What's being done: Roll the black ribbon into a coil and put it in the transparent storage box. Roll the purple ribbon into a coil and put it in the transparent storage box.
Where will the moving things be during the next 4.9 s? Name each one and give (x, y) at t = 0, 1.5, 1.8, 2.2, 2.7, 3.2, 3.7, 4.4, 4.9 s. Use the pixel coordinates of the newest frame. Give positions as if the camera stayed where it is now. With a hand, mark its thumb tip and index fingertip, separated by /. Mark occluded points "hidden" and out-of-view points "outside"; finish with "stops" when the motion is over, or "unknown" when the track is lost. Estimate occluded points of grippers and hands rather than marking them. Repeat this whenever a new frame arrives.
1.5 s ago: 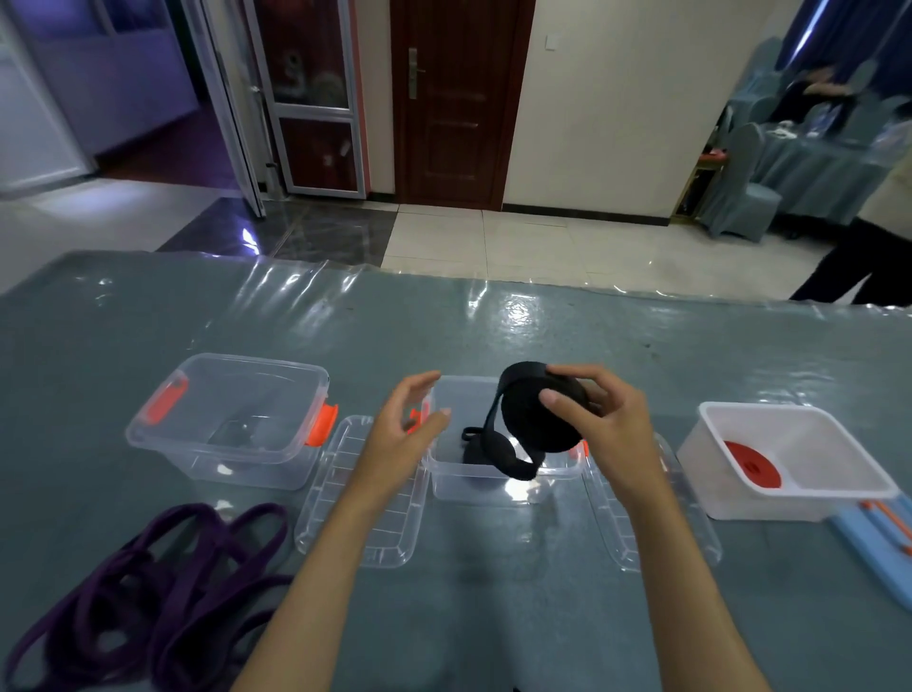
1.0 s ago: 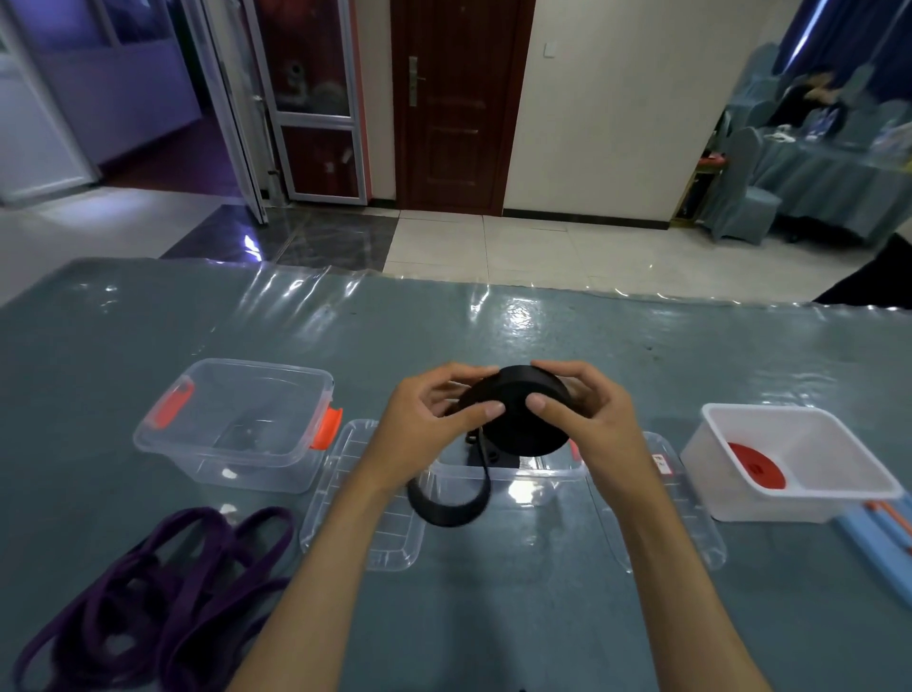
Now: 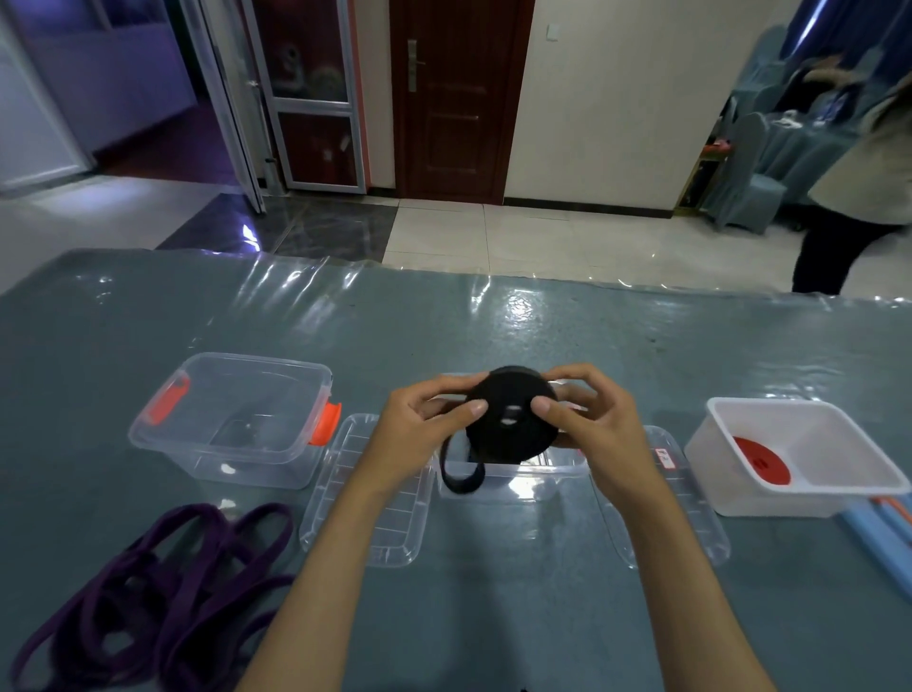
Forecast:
black ribbon: (509, 417) (516, 409) (502, 442) (491, 465) (501, 446) (494, 442) stops
purple ribbon: (150, 592) (150, 592) (150, 592) (150, 592) (150, 592) (150, 592) (150, 592) (224, 571) (234, 534)
purple ribbon: hidden hidden hidden hidden hidden (245, 653) (245, 653) (245, 653) (105, 640)
left hand: (484, 403)/(485, 376) (494, 390)/(490, 380) (488, 416)/(478, 412) (476, 434)/(468, 430) (493, 436)/(493, 425) (419, 549)/(432, 522) (226, 538)/(235, 521) (162, 610)/(200, 572) (138, 542)/(141, 526)
right hand: (535, 399)/(545, 381) (536, 396)/(549, 394) (522, 427)/(531, 422) (516, 446)/(520, 451) (538, 435)/(530, 422) (558, 543)/(543, 529) (357, 541)/(347, 533) (243, 600)/(240, 581) (189, 481)/(182, 471)

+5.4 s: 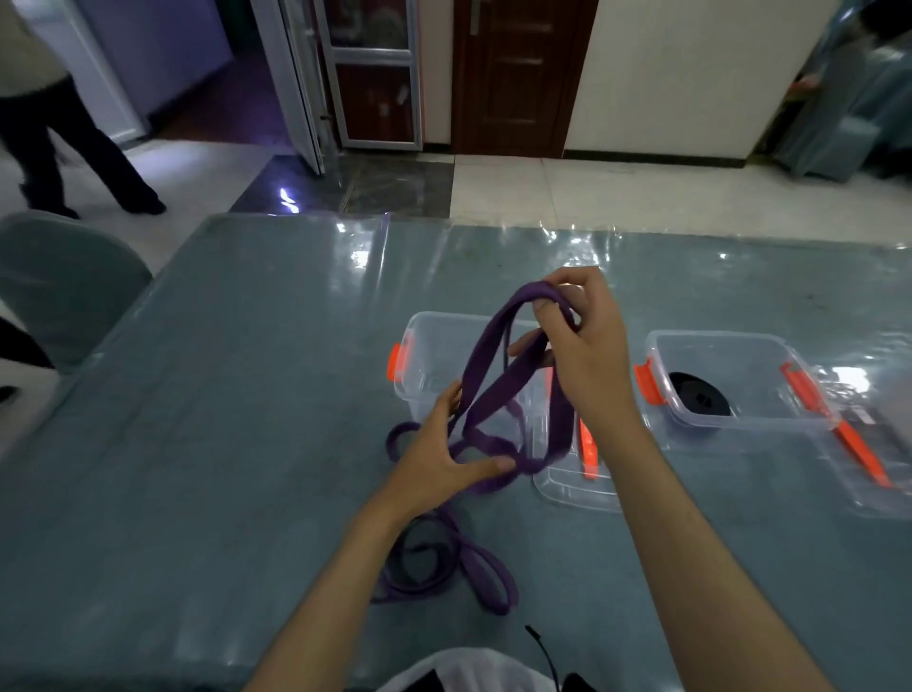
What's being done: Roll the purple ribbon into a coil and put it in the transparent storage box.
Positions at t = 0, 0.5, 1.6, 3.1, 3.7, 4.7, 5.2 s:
purple ribbon: (516, 378) (523, 406) (458, 497) (480, 370) (458, 451) (472, 438) (466, 392)
left hand: (514, 458)/(474, 379) (459, 426)/(461, 402) (400, 478)/(421, 444) (381, 347)/(389, 325) (370, 451)/(366, 442) (498, 453)/(496, 398) (480, 380)/(481, 351)
right hand: (538, 299)/(544, 284) (584, 338)/(572, 324) (512, 501)/(515, 490) (533, 358)/(533, 337) (535, 450)/(541, 435) (519, 357)/(519, 340) (531, 313)/(539, 299)

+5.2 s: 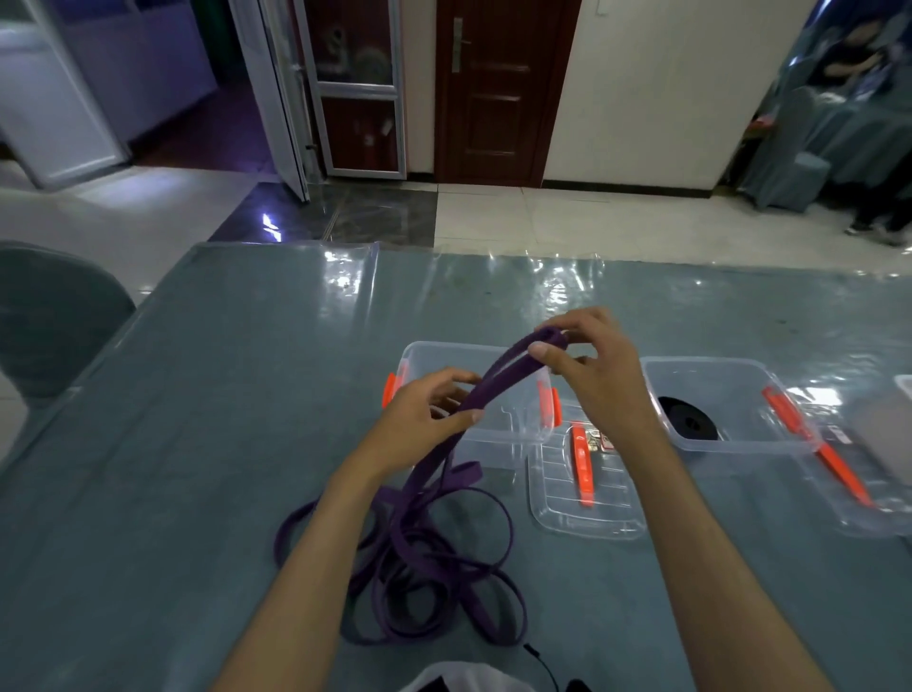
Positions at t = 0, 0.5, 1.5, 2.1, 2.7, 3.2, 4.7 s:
purple ribbon: (463, 421) (504, 392) (487, 372) (483, 381) (498, 353) (489, 381) (497, 357)
left hand: (483, 411)/(483, 382) (531, 402)/(510, 361) (496, 375)/(485, 356) (481, 382)/(482, 358) (487, 363)/(479, 345) (482, 374)/(485, 365) (483, 361)/(479, 341)
right hand: (533, 346)/(540, 332) (504, 350)/(524, 351) (502, 352)/(508, 376) (499, 369)/(494, 370) (507, 351)/(518, 347) (496, 384)/(510, 386) (512, 354)/(529, 319)

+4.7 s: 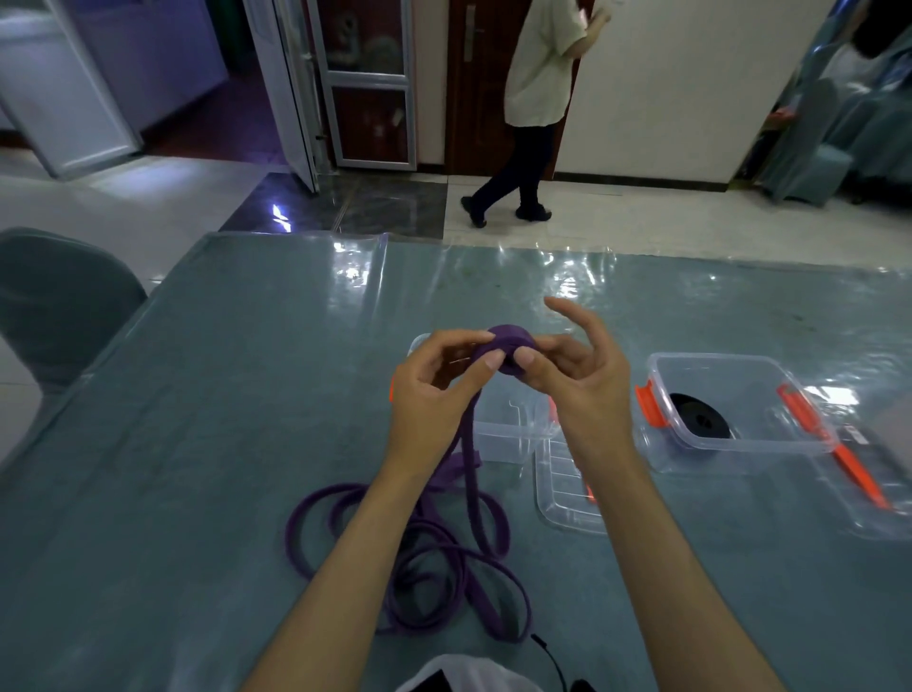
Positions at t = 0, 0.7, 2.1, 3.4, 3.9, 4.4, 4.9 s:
purple ribbon: (507, 350) (509, 356) (515, 343) (514, 314) (508, 339) (537, 308) (535, 263)
left hand: (493, 354)/(489, 333) (504, 355)/(487, 332) (502, 339)/(493, 300) (494, 313)/(496, 282) (496, 328)/(489, 289) (525, 302)/(505, 256) (519, 250)/(480, 201)
right hand: (523, 347)/(541, 312) (518, 344)/(535, 334) (524, 344)/(549, 337) (527, 308)/(548, 299) (521, 335)/(540, 322) (555, 297)/(581, 285) (553, 227)/(575, 195)

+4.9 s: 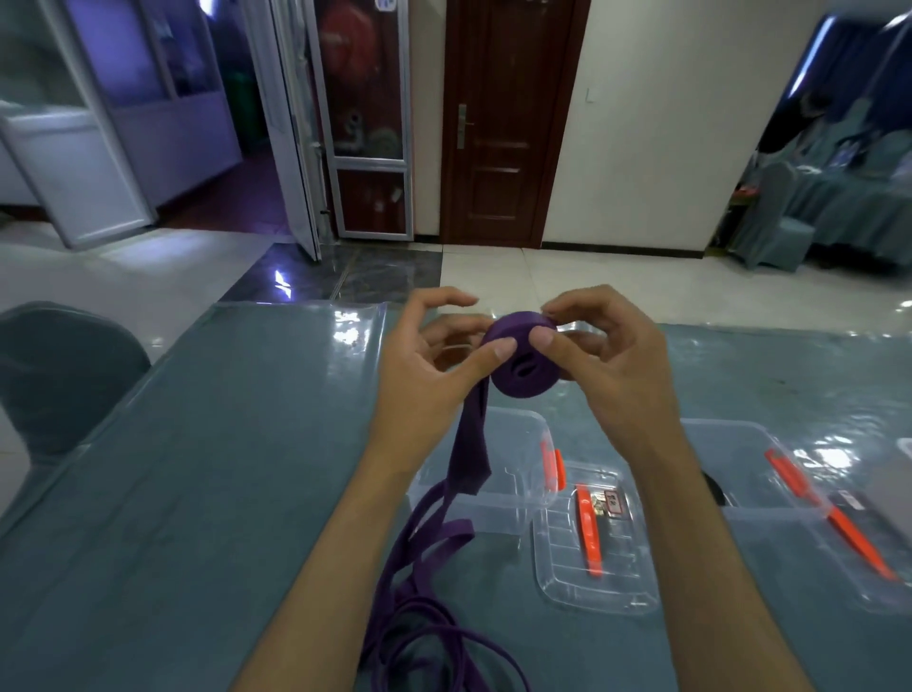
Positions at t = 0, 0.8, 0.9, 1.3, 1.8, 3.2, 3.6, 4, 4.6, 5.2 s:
purple ribbon: (522, 355) (512, 397) (517, 398) (501, 451) (493, 474) (487, 382) (494, 388) (500, 408) (507, 430) (516, 449)
left hand: (507, 344)/(473, 302) (500, 390)/(486, 356) (500, 398)/(491, 357) (486, 418)/(474, 399) (483, 467)/(462, 425) (456, 377)/(453, 344) (466, 381)/(460, 350) (476, 402)/(466, 370) (482, 424)/(471, 394) (495, 433)/(484, 401)
right hand: (535, 326)/(552, 300) (529, 385)/(540, 359) (531, 393)/(547, 379) (506, 432)/(535, 426) (493, 455)/(516, 444) (506, 377)/(523, 360) (520, 379)/(543, 376) (531, 388)/(543, 389) (528, 421)/(548, 401) (533, 432)/(558, 422)

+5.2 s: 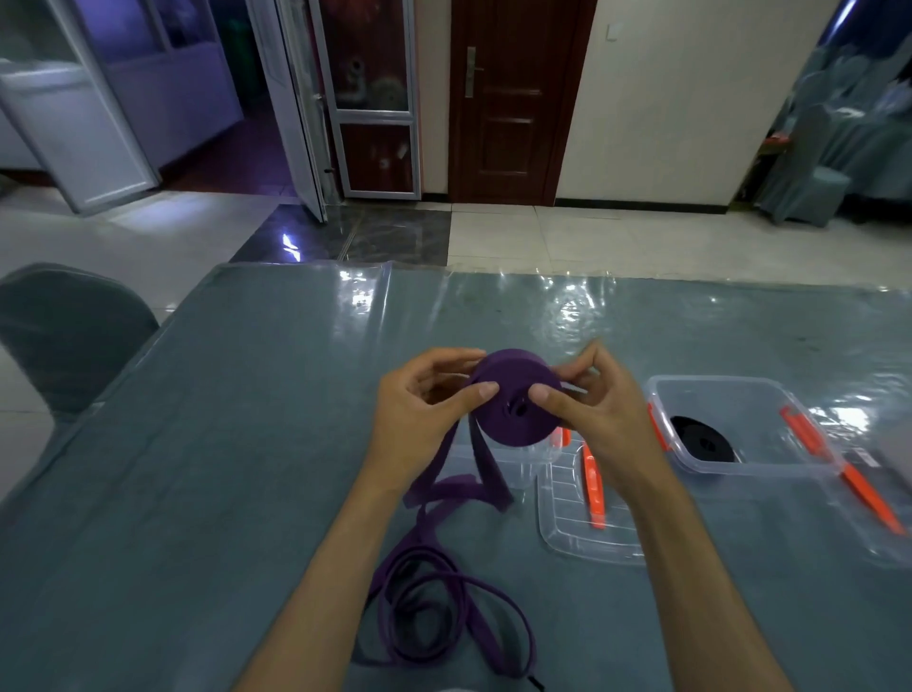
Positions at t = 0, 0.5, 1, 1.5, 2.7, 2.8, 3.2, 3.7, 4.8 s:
purple ribbon: (514, 398) (508, 403) (496, 408) (499, 415) (540, 400) (534, 405) (511, 419) (511, 421) (502, 436)
left hand: (492, 382)/(481, 349) (485, 395)/(478, 364) (474, 400)/(472, 365) (471, 422)/(455, 387) (407, 459)/(406, 442) (396, 455)/(401, 444) (432, 438)/(430, 391) (476, 409)/(471, 375) (472, 423)/(469, 400)
right hand: (532, 380)/(559, 371) (520, 381)/(534, 340) (512, 390)/(534, 382) (522, 384)/(536, 381) (548, 380)/(565, 352) (541, 384)/(554, 356) (510, 404)/(520, 367) (510, 399)/(531, 376) (514, 415)/(520, 382)

